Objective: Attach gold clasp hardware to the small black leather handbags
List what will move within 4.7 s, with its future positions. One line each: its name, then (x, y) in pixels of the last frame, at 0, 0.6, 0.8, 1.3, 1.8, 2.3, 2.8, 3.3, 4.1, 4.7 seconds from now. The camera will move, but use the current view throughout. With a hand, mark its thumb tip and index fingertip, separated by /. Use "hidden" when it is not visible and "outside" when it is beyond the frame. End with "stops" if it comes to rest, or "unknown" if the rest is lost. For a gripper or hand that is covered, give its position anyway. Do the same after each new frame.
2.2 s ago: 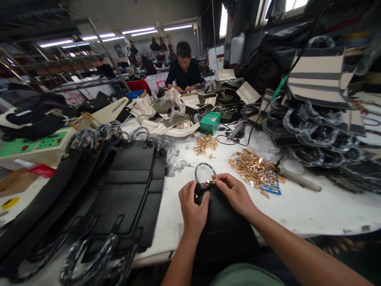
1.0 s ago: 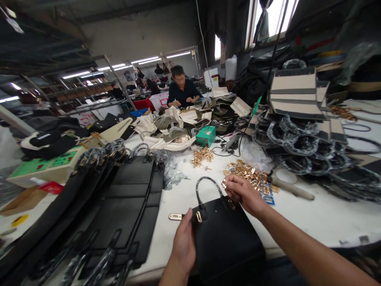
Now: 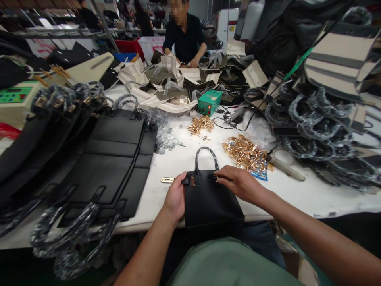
black leather handbag panel with gold clasps: (211, 201) (210, 200) (210, 201) (210, 201) (210, 202) (212, 202) (212, 203) (212, 204) (199, 192) (198, 198)
left hand: (188, 174)/(201, 173) (188, 173)/(202, 172) (187, 173)/(202, 172) (188, 172)/(204, 173) (190, 174)/(204, 176) (192, 174)/(202, 173) (191, 175)/(202, 173) (192, 176)/(201, 174) (188, 174)/(192, 173) (188, 177)/(194, 180)
right hand: (219, 181)/(212, 177) (214, 181)/(208, 179) (212, 180)/(207, 179) (213, 181)/(207, 178) (212, 181)/(208, 179) (214, 179)/(210, 179) (211, 182)/(208, 181) (210, 180)/(209, 179) (208, 181)/(207, 183) (211, 184)/(209, 187)

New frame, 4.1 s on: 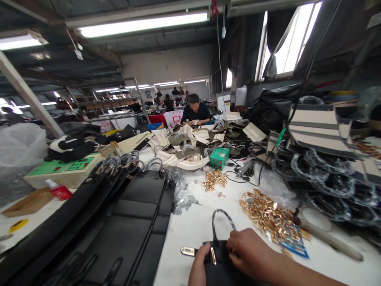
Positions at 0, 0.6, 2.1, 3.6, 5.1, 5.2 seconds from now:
black leather handbag panel with gold clasps: (225, 272) (226, 284) outside outside outside outside
left hand: (210, 242)/(214, 241) (211, 247)/(218, 252) (213, 250)/(223, 248) stops
right hand: (234, 255)/(233, 258) (238, 259)/(237, 265) (241, 257)/(238, 255) (244, 255)/(239, 261) (240, 260)/(239, 261) (239, 258)/(237, 260)

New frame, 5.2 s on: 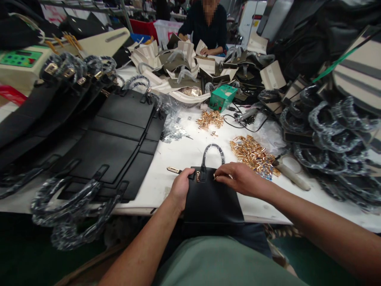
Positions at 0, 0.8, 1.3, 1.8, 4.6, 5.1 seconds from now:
black leather handbag panel with gold clasps: (213, 201) (213, 203) (216, 206) (218, 208) hidden hidden
left hand: (195, 171)/(203, 172) (196, 170)/(203, 171) (209, 182)/(205, 173) (211, 186)/(206, 174) unknown

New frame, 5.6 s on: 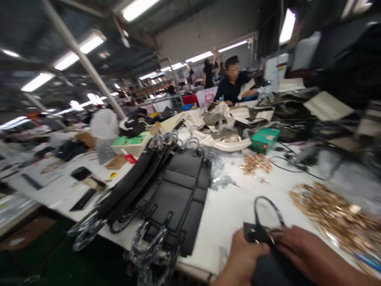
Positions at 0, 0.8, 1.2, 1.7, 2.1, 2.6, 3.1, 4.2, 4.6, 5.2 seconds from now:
black leather handbag panel with gold clasps: (274, 266) outside outside hidden hidden hidden hidden hidden hidden outside
left hand: (272, 254)/(266, 235) (279, 273)/(262, 244) (284, 285)/(269, 256) unknown

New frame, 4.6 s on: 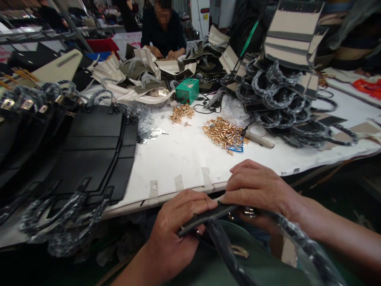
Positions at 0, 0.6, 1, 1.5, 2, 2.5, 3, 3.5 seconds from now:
black leather handbag panel with gold clasps: (213, 213) (212, 211) (214, 217) (213, 221) (211, 225) (215, 219) (218, 222) (215, 225)
left hand: (206, 219)/(222, 210) (207, 221)/(220, 213) (207, 226)/(223, 216) (203, 228)/(222, 219) (202, 235)/(221, 225) (203, 230)/(224, 216) (205, 233)/(226, 219) (205, 236)/(227, 225)
right hand: (236, 215)/(224, 206) (233, 213)/(221, 208) (236, 215)/(224, 209) (230, 217)/(222, 212) (227, 224)/(223, 219) (236, 217)/(227, 215) (237, 217)/(230, 218) (233, 226)/(226, 214)

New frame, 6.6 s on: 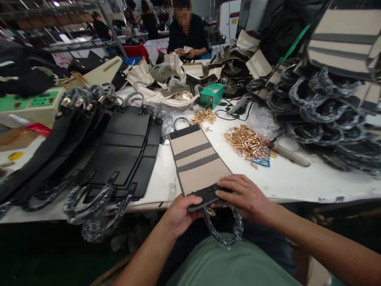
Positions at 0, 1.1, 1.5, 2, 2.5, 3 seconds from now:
left hand: (203, 201)/(209, 194) (213, 190)/(215, 186) (212, 191)/(210, 182) (213, 189)/(210, 182) (215, 189)/(211, 184) (214, 189)/(209, 180)
right hand: (227, 200)/(216, 193) (220, 194)/(217, 191) (219, 191)/(217, 191) stops

